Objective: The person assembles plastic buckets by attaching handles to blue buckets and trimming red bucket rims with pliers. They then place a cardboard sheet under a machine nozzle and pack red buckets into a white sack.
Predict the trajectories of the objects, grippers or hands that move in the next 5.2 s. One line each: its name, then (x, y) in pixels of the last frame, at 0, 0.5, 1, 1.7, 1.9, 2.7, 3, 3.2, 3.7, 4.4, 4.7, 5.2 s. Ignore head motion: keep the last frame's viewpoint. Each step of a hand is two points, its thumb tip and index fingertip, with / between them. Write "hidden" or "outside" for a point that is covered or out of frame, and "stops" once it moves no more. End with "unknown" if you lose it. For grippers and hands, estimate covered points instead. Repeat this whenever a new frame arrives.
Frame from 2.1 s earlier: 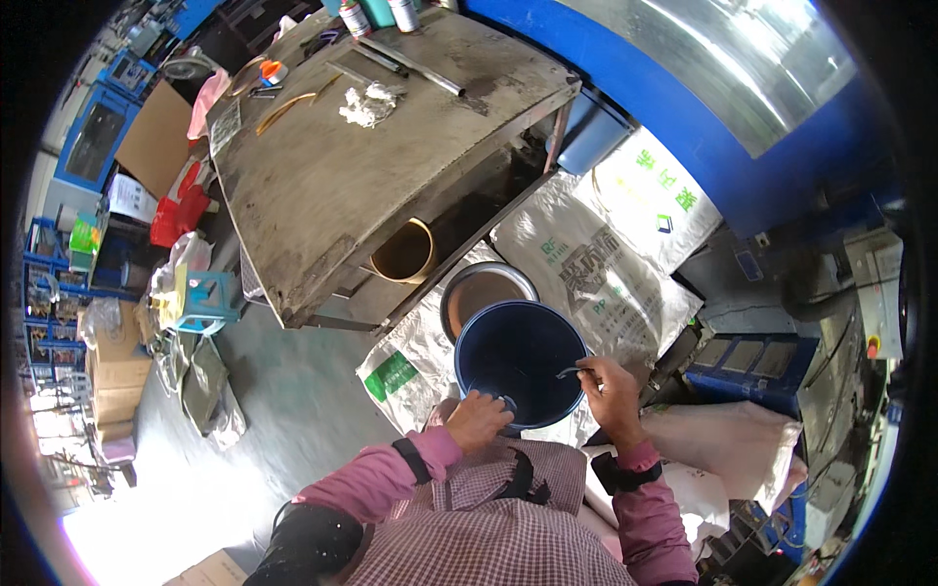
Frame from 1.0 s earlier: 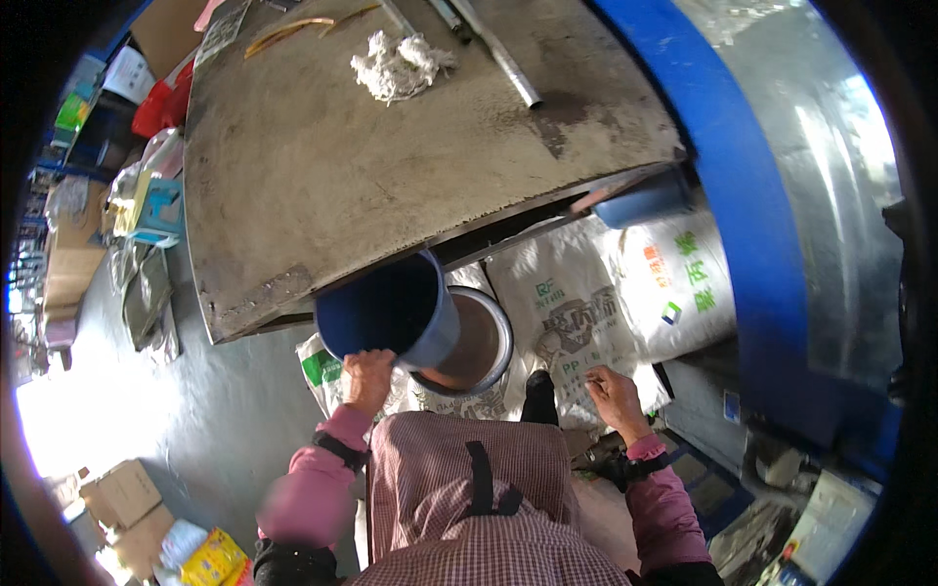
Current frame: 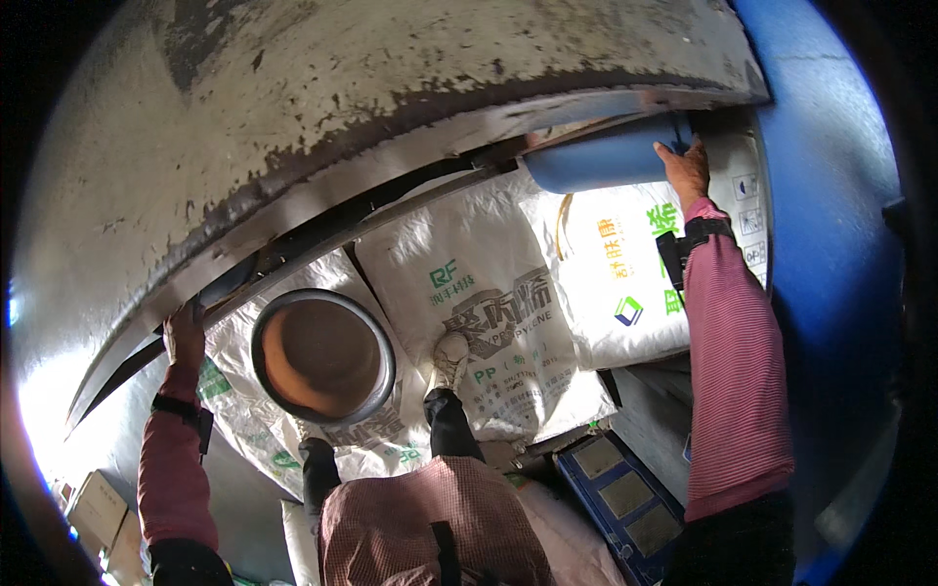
blue plastic bucket: (223, 283) hidden hidden hidden hidden (155, 319) stops
blue plastic bucket: (608, 155) (613, 233) (442, 361) (326, 406) (297, 431) (302, 375) (292, 393) (285, 404) (298, 411) stops
blue plastic bucket: hidden hidden hidden (344, 395) (290, 436) (310, 467) (403, 462) (396, 487) (370, 496) (358, 495) (354, 493) (343, 466)
small metal trimming blade: hidden hidden hidden hidden hidden hidden (446, 528) (427, 570) hidden hidden hidden hidden
left hand: (200, 312)/(193, 300) (276, 326)/(267, 303) (489, 460)/(483, 418) (301, 445)/(298, 434) (292, 476)/(300, 467) (322, 426)/(302, 419) (305, 452)/(299, 439) (301, 462)/(296, 452) stops
right hand: (653, 143)/(691, 131) (662, 276)/(666, 263) (576, 389)/(572, 387) (363, 516)/(361, 506) (336, 549)/(335, 542) outside (457, 582)/(457, 581) outside outside outside outside outside

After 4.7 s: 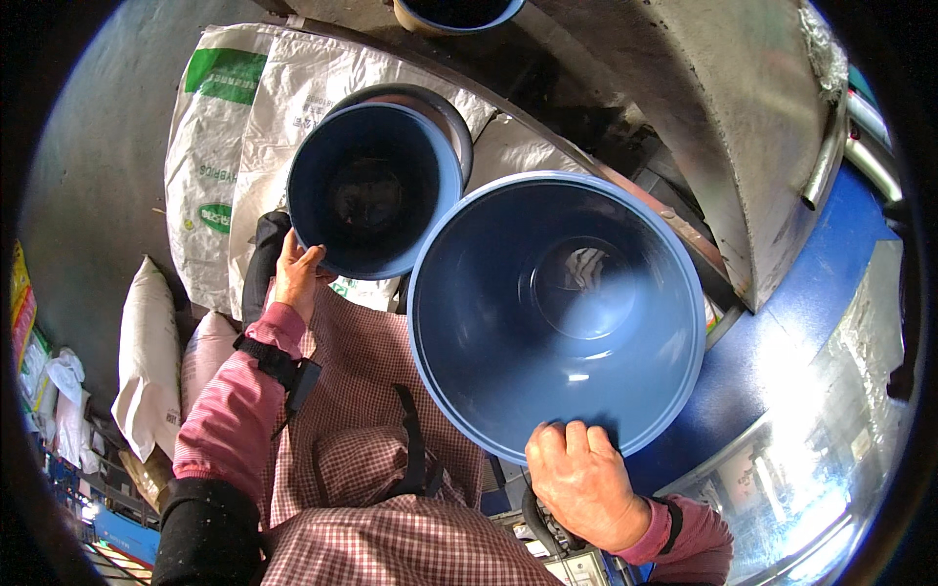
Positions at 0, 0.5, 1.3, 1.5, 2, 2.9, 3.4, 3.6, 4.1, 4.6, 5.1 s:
blue plastic bucket: (374, 190) (372, 189) (367, 190) (363, 206) (380, 204) (459, 156) (427, 102) (431, 101) (441, 90) (459, 96) (411, 151)
blue plastic bucket: (557, 318) (558, 295) (566, 232) (555, 123) (491, 14) hidden hidden hidden hidden hidden hidden
left hand: (319, 245)/(313, 225) (321, 244)/(308, 220) (305, 251)/(294, 221) (304, 269)/(291, 239) (318, 270)/(302, 234) (353, 227)/(356, 210) (346, 132)/(342, 109) (373, 103)/(367, 99) (388, 113)/(384, 101) (339, 186)/(330, 170) (224, 324)/(217, 313)
right hand: (551, 465)/(555, 440) (556, 431)/(554, 408) (646, 316)/(620, 294) (636, 215)/(604, 189) (590, 6)/outside (466, 259)/(470, 234) (415, 48)/(429, 25) (400, 52)/(418, 36) (408, 43)/(419, 28) (424, 82)/(437, 69) (412, 301)/(387, 273)

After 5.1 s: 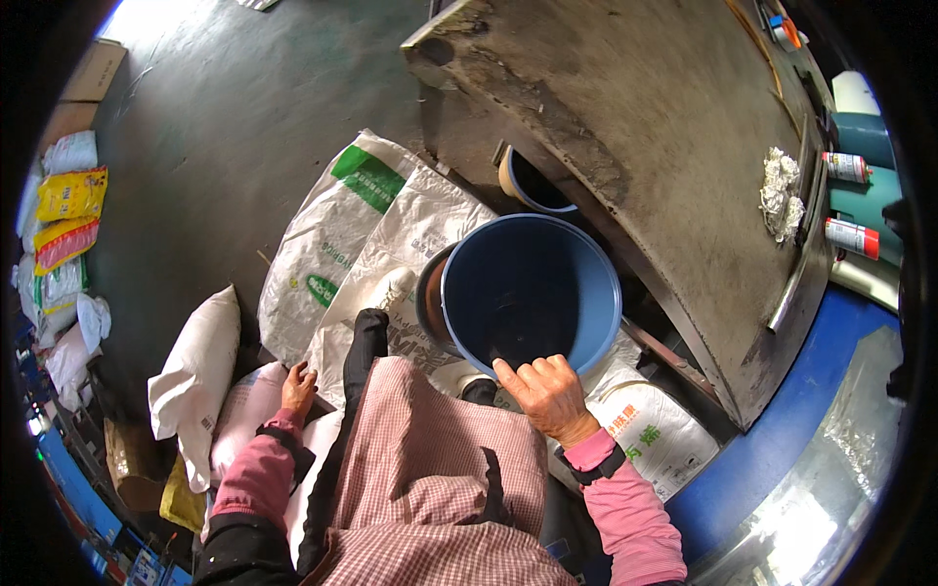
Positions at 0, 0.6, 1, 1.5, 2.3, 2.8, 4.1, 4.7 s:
blue plastic bucket: (531, 297) (516, 282) (531, 294) (314, 207) outside outside hidden hidden
left hand: (314, 372)/(306, 362) (271, 362)/(269, 353) (285, 376)/(284, 366) (273, 347)/(273, 337) (198, 293)/(203, 292) (182, 216)/(188, 220) unknown
right hand: (511, 381)/(502, 361) (506, 269)/(516, 252) (506, 294)/(516, 284) (329, 326)/(311, 308) outside outside unknown

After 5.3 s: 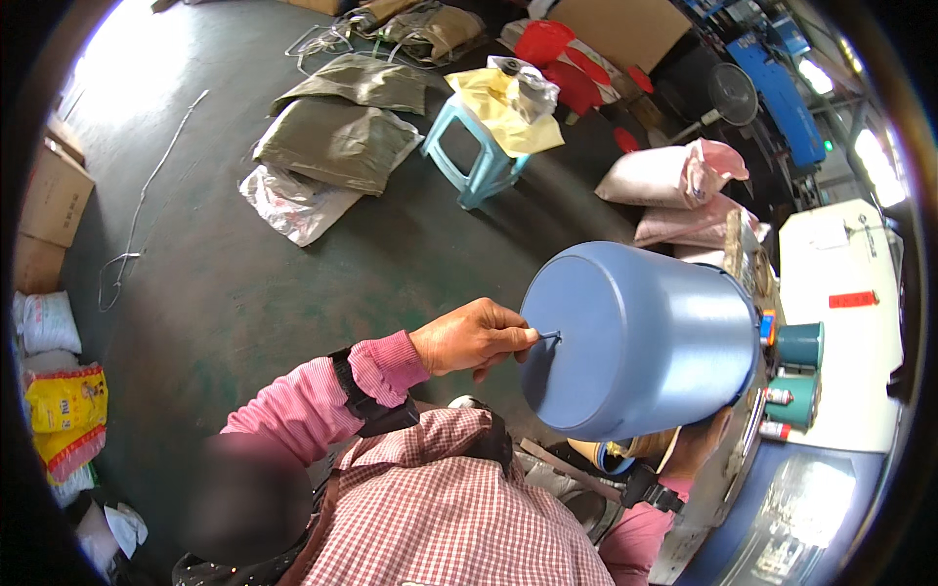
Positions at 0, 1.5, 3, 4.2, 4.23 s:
blue plastic bucket: (639, 341) (599, 510) outside (735, 224) (730, 214)
left hand: (536, 332)/(520, 358) (671, 520)/(687, 514) (554, 448)/(552, 444) (514, 205)/(510, 206) (512, 201)/(509, 202)
right hand: (723, 409)/(719, 392) (631, 571)/(628, 555) outside (777, 257)/(776, 256) (769, 246)/(769, 246)

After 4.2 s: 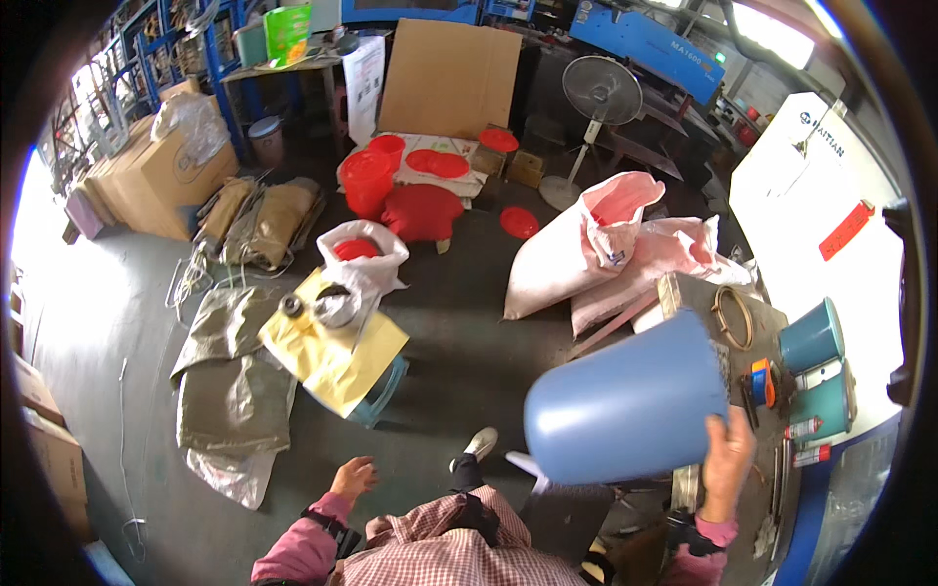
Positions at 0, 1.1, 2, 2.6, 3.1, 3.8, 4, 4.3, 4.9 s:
blue plastic bucket: (630, 403) (701, 217) (664, 170) hidden hidden hidden hidden hidden hidden
red plastic lid: (519, 223) (519, 223) (519, 223) (519, 223) (521, 240) (476, 170) (448, 175) (440, 181) (436, 180)
left hand: (368, 467)/(371, 461) (438, 263)/(435, 267) (425, 220)/(425, 225) (430, 179)/(425, 188) (465, 177)/(465, 185) (480, 169)/(478, 177) (457, 179)/(458, 181) (451, 186)/(450, 188) (448, 185)/(446, 188)
right hand: (714, 418)/(716, 412) (700, 236)/(702, 234) (648, 167)/(652, 157) (552, 185)/(555, 186) (529, 247)/(534, 250) (495, 175)/(495, 181) (471, 177)/(471, 187) (464, 173)/(462, 178) (454, 182)/(457, 173)

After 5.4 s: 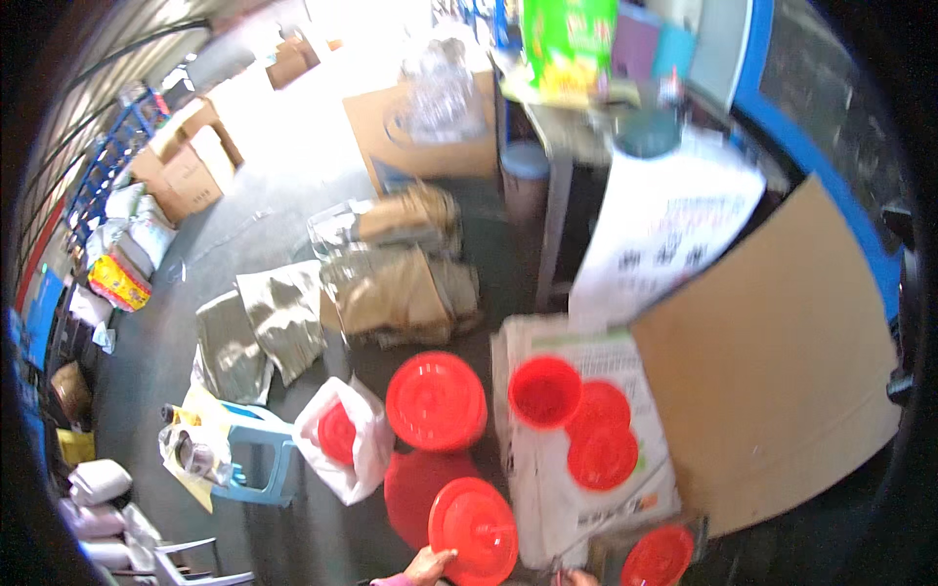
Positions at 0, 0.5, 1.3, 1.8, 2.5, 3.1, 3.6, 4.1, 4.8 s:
red plastic lid: (473, 530) (479, 520) (529, 438) (536, 440) (543, 427) (541, 383) (550, 397) (535, 380) (408, 407)
cutting pliers: (558, 573) (623, 543) (631, 435) (628, 441) (572, 430) (553, 424) (554, 422) (554, 420) (615, 485)
left hand: (455, 550)/(459, 543) (466, 540)/(470, 524) (510, 452)/(515, 441) (518, 454)/(523, 440) (513, 436)/(518, 426) (542, 422)/(541, 402) (555, 439)/(560, 409) (514, 419)/(515, 400) (378, 430)/(362, 427)
right hand: (566, 569)/(557, 574) (611, 556)/(607, 551) (622, 469)/(626, 438) (627, 474)/(628, 445) (595, 451)/(579, 430) (547, 439)/(544, 442) (564, 425)/(553, 430) (554, 429)/(545, 439) (611, 490)/(603, 497)

